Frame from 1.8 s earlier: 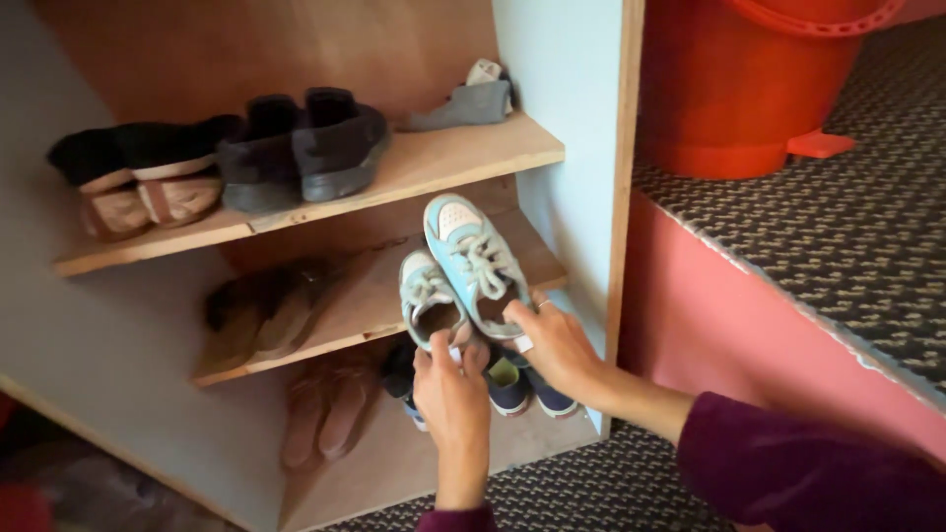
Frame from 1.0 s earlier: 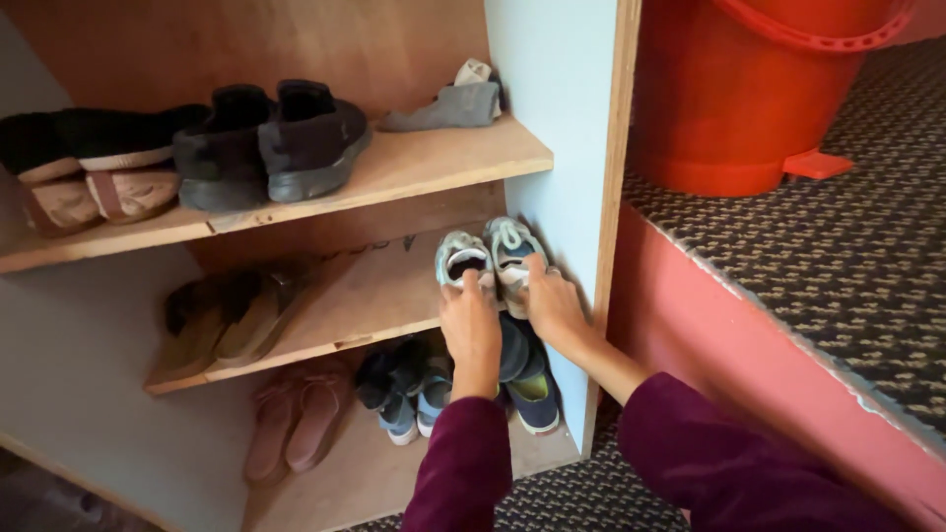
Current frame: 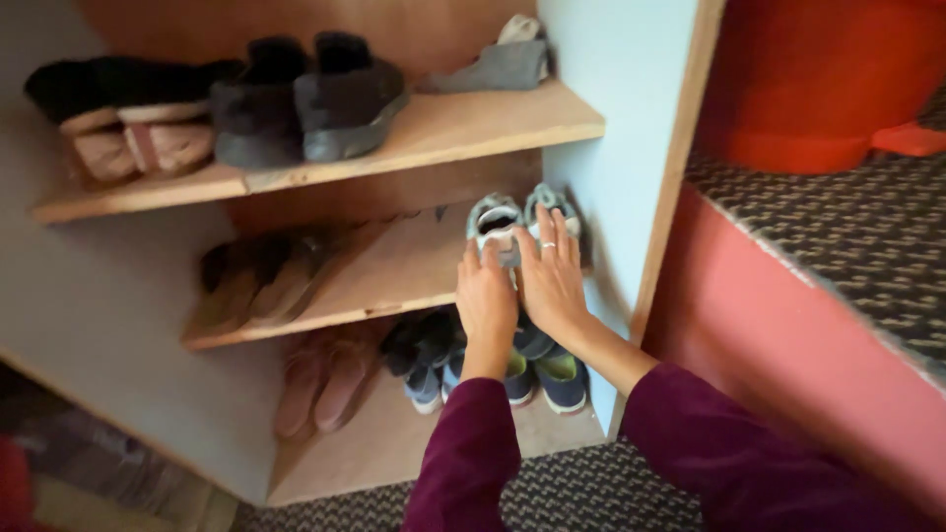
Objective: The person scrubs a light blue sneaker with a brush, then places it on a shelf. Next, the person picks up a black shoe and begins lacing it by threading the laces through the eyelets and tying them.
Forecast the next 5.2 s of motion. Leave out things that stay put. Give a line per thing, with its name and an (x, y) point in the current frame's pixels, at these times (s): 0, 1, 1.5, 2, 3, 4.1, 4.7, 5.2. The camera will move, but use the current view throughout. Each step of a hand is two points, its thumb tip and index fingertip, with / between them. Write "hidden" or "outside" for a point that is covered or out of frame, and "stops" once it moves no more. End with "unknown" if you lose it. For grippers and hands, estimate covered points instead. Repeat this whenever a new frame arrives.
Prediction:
light blue sneaker: (495, 226) (467, 323) stops
light blue sneaker: (551, 216) hidden hidden hidden hidden (551, 288) stops
black leather shoe: hidden hidden outside outside outside outside (385, 519) outside
left hand: (499, 273)/(491, 242) outside outside outside outside outside outside outside
right hand: (526, 264)/(522, 226) outside outside outside outside outside outside (367, 524)/outside

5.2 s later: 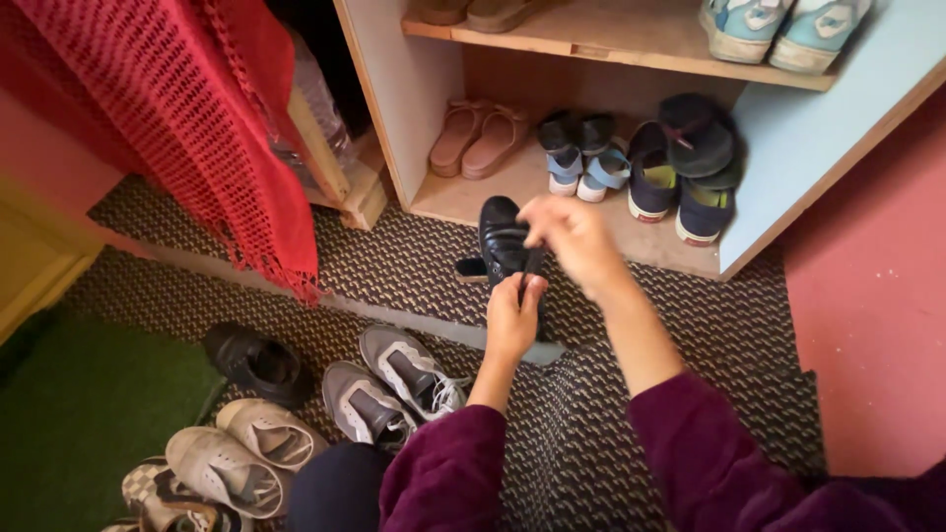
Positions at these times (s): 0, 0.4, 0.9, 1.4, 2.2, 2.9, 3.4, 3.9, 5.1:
black leather shoe: (507, 254) (509, 270) (521, 271) (521, 271) (510, 256) (497, 255) (496, 255) (495, 257) (500, 261)
black shoelace: (531, 254) (546, 228) (567, 193) (553, 228) (544, 253) (498, 273) (503, 273) (504, 277) (513, 283)
left hand: (537, 282)/(536, 287) (478, 275)/(481, 277) (489, 236)/(482, 245) (547, 228)/(552, 244) (526, 277)/(508, 267) (484, 274)/(476, 268) (494, 276)/(489, 268) (496, 280)/(494, 269) (503, 287)/(500, 277)
right hand: (540, 213)/(531, 224) (792, 98)/(767, 106) (656, 157)/(644, 169) (571, 232)/(554, 234) (551, 255)/(550, 253) (503, 278)/(502, 275) (507, 277)/(505, 274) (509, 277)/(509, 279) (514, 286)/(519, 286)

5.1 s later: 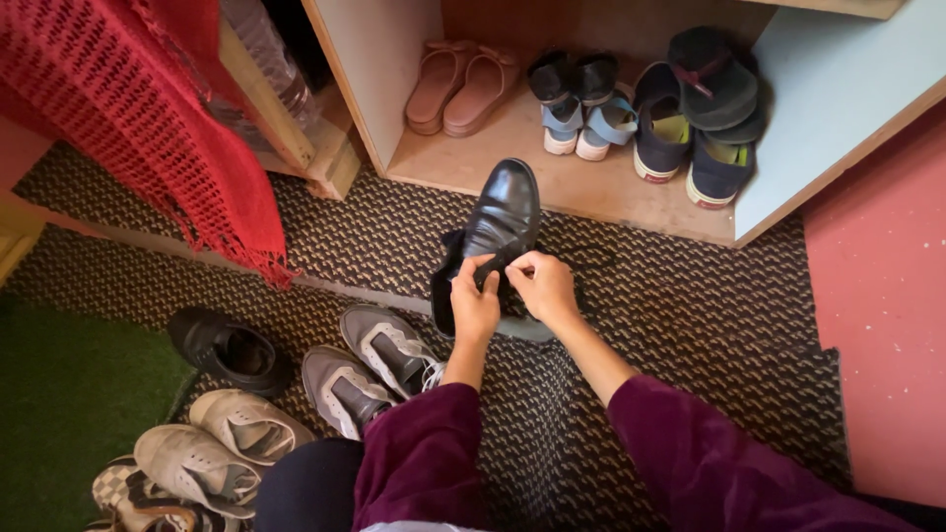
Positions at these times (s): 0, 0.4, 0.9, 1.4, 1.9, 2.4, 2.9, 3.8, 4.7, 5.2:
black leather shoe: (491, 242) (496, 244) (508, 252) (507, 254) (508, 258) (513, 254) (515, 252) (500, 243) (504, 201) (514, 202)
black shoelace: (506, 266) (507, 266) (525, 263) (527, 264) (529, 247) (555, 166) (564, 264) (500, 243) (480, 228) (488, 224)
left hand: (495, 272)/(490, 260) (501, 276)/(499, 262) (502, 267)/(508, 266) (532, 276)/(520, 265) (542, 282)/(526, 268) (518, 267)/(514, 266) (489, 246)/(482, 219) (471, 240)/(476, 234) (456, 219)/(459, 212) (479, 230)/(467, 223)
right hand: (507, 270)/(513, 268) (510, 267)/(514, 264) (530, 275)/(531, 256) (535, 265)/(532, 264) (528, 228)/(534, 230) (557, 121)/(551, 114) (611, 223)/(606, 236) (502, 249)/(495, 243) (488, 233)/(489, 220) (491, 226)/(498, 211)

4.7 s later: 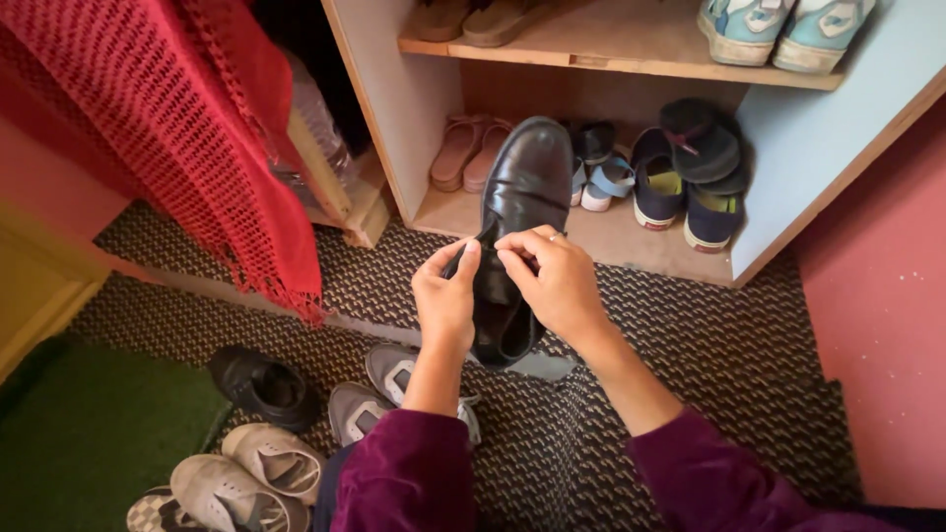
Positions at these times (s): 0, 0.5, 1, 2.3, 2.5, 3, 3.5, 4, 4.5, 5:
black leather shoe: (516, 229) (524, 230) (517, 238) (514, 287) (499, 274) (474, 271) (473, 288) (476, 300) (493, 316) (501, 324)
black shoelace: (497, 250) (503, 248) (499, 247) (660, 151) (592, 208) (582, 211) (543, 321) (534, 276) (516, 187) (520, 181)
left hand: (476, 245)/(478, 241) (496, 253)/(486, 248) (498, 273)/(499, 259) (486, 268)/(473, 264) (472, 265)/(458, 264) (442, 262)/(431, 263) (455, 270)/(442, 272) (461, 290)/(449, 289) (481, 310)/(461, 311) (504, 190)/(512, 193)
right hand: (503, 254)/(503, 243) (505, 249)/(511, 237) (510, 245)/(498, 233) (799, 93)/(790, 92) (653, 153)/(648, 157) (731, 175)/(725, 174) (569, 337)/(590, 348) (640, 131)/(637, 139) (551, 109)/(532, 103) (540, 113)/(527, 112)

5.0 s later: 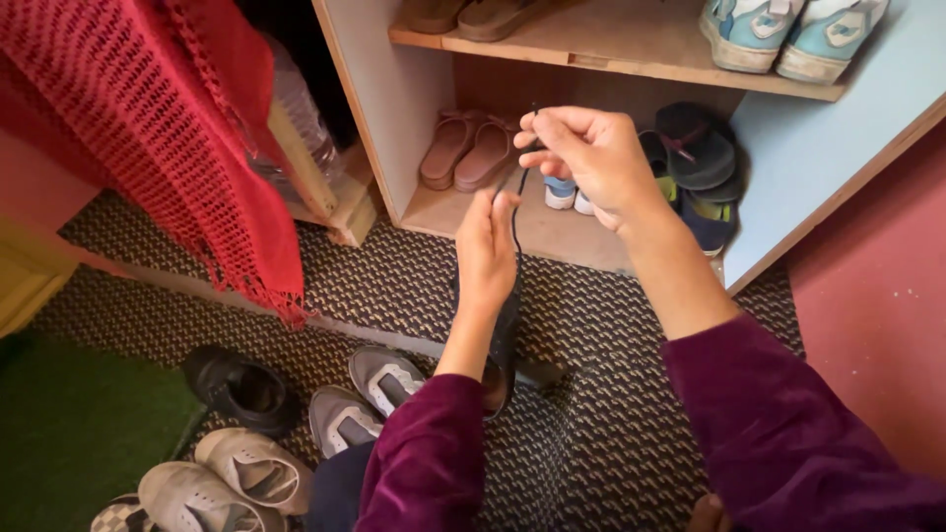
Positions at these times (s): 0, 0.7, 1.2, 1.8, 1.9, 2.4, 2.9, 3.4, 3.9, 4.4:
black leather shoe: (498, 334) (498, 334) (498, 334) (521, 297) (522, 294) (524, 288) (523, 293) (520, 293) (533, 305) (517, 282)
black shoelace: (520, 189) (509, 199) (491, 202) (491, 201) (479, 199) (483, 189) (504, 186) (519, 192) (515, 203) (540, 240)
left hand: (503, 198)/(511, 201) (482, 155)/(493, 126) (462, 143)/(491, 153) (430, 139)/(460, 145) (421, 138)/(450, 143) (424, 125)/(452, 130) (455, 96)/(482, 104) (474, 52)/(501, 75) (505, 57)/(531, 74) (541, 304)/(557, 316)
right hand: (543, 120)/(529, 119) (496, 157)/(487, 151) (498, 263)/(523, 263) (549, 301)/(555, 287) (561, 302)/(563, 284) (500, 291)/(500, 283) (503, 293)/(510, 281) (520, 295)/(537, 262) (500, 251)/(498, 246) (561, 220)/(554, 226)

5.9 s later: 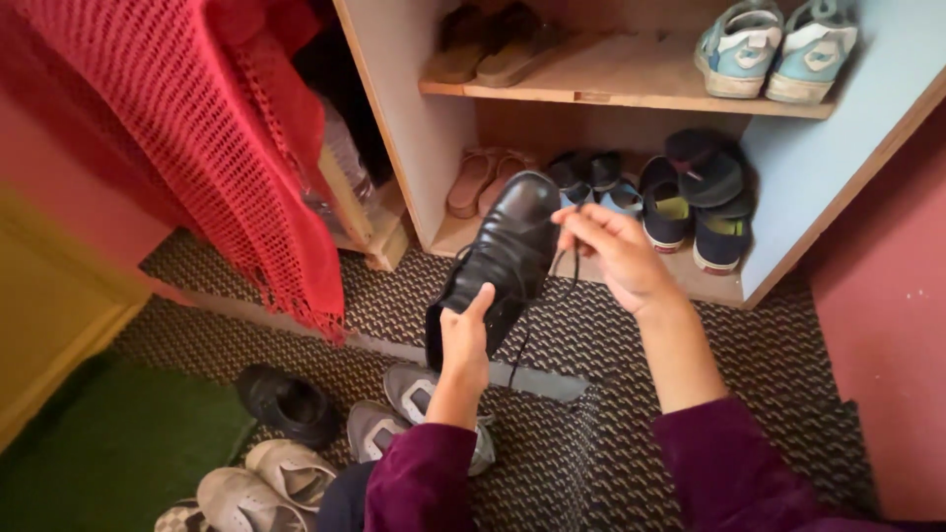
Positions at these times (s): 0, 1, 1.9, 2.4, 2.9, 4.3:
black leather shoe: (497, 266) (494, 257) (506, 263) (505, 263) (461, 255) (474, 257)
black shoelace: (566, 272) (517, 320) (527, 337) (530, 335) (537, 335) (522, 349)
left hand: (489, 287)/(491, 278) (450, 272)/(482, 265) (484, 282)/(504, 288) (455, 274)/(502, 269) (417, 268)/(447, 253) (480, 277)/(480, 265)
right hand: (576, 221)/(558, 224) (530, 273)/(533, 263) (506, 298)/(517, 292) (521, 287)/(527, 286) (559, 331)/(561, 321) (504, 303)/(506, 304)

